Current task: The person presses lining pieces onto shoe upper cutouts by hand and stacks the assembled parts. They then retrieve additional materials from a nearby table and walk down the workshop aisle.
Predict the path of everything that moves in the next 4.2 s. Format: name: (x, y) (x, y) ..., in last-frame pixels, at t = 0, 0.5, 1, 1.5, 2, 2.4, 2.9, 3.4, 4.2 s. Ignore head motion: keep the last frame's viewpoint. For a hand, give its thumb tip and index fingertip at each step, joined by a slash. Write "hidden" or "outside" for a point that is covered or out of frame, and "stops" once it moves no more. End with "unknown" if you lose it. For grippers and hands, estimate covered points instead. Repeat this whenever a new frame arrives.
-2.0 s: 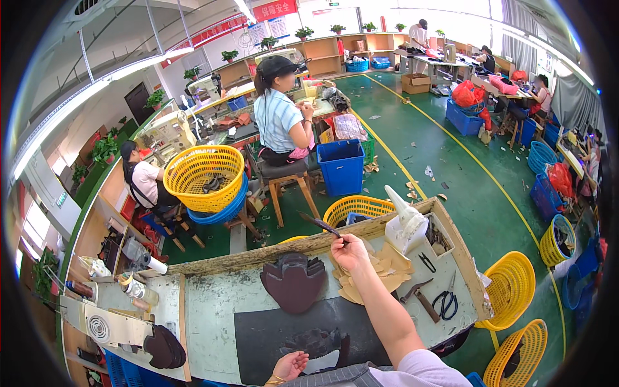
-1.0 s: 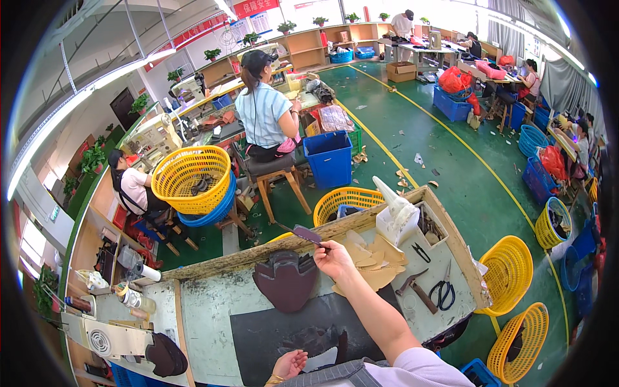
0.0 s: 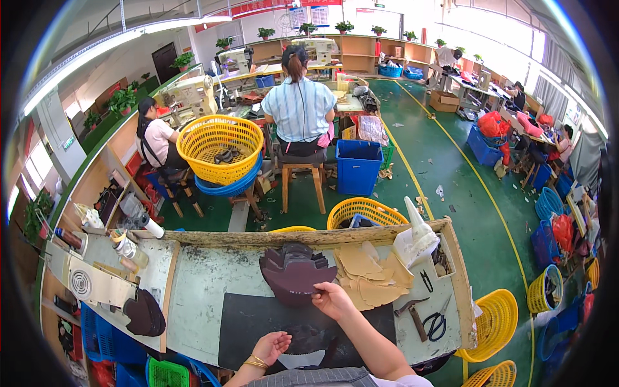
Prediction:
maroon shoe upper cutout: (298, 278) (290, 302) (278, 273) (287, 273) (291, 275) (291, 275) (291, 275) hidden hidden
black shoe uppers with white lining: (302, 348) (302, 348) (302, 348) (302, 348) (303, 349) (305, 346) (299, 337) (291, 286) (289, 268)
left hand: (278, 333)/(284, 335) (267, 318)/(279, 318) (262, 286)/(264, 279) (271, 285)/(271, 286) (284, 350)/(268, 341) (289, 344)/(280, 346) (284, 335)/(283, 333) (275, 289)/(274, 285) (282, 266)/(284, 270)
right hand: (318, 285)/(319, 285) (302, 316)/(300, 313) (345, 343)/(341, 344) (324, 355)/(340, 347) (321, 356)/(327, 358) (325, 354)/(333, 355) (322, 341)/(327, 343) (316, 299)/(327, 287) (307, 271)/(310, 272)

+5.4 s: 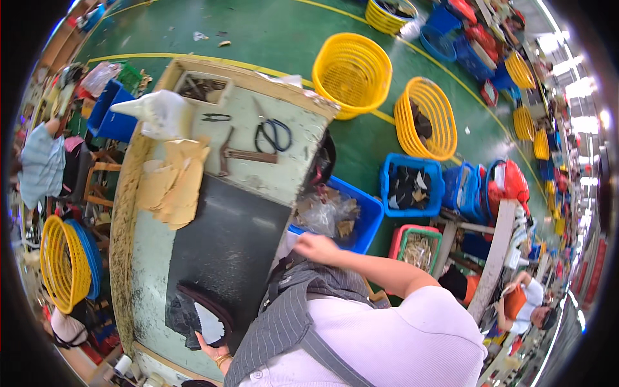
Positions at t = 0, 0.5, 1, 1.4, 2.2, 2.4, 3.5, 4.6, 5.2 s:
stack of maroon shoe uppers: (206, 310) (197, 318) (192, 307) (192, 307) (192, 307) (192, 307) (192, 307) hidden hidden
blue plastic bin with scraps: (336, 216) (335, 216) (329, 216) (368, 246) hidden hidden (333, 158) hidden hidden
left hand: (196, 334)/(203, 326) (170, 325)/(151, 331) (254, 282)/(238, 264) (265, 263)/(252, 241) (325, 98)/(322, 98) (331, 98)/(327, 97) (332, 104)/(336, 113) (189, 27)/(194, 31) (105, 31)/(106, 35)
right hand: (297, 251)/(300, 248) (367, 251)/(372, 254) (363, 242)/(366, 243) (391, 272)/(394, 274) (433, 213)/(432, 216) (445, 165)/(444, 167) outside outside outside

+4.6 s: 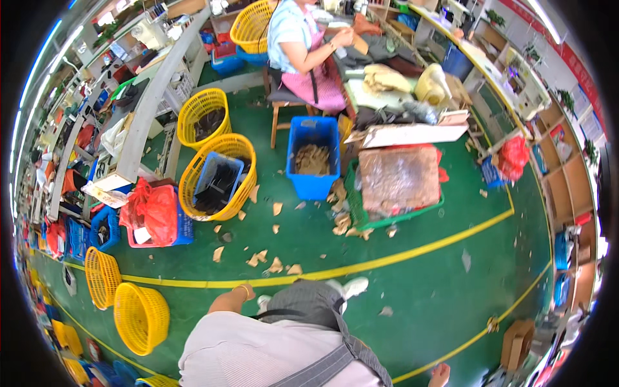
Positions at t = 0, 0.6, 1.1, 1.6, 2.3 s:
left hand: (255, 294)/(250, 292) (471, 236)/(464, 234) (430, 221)/(427, 227) (462, 159)/(458, 164) (425, 108)/(426, 112)
right hand: (434, 368)/(437, 367) (487, 314)/(489, 314) (522, 227)/(521, 229) (512, 183)/(512, 181) (471, 106)/(470, 109)

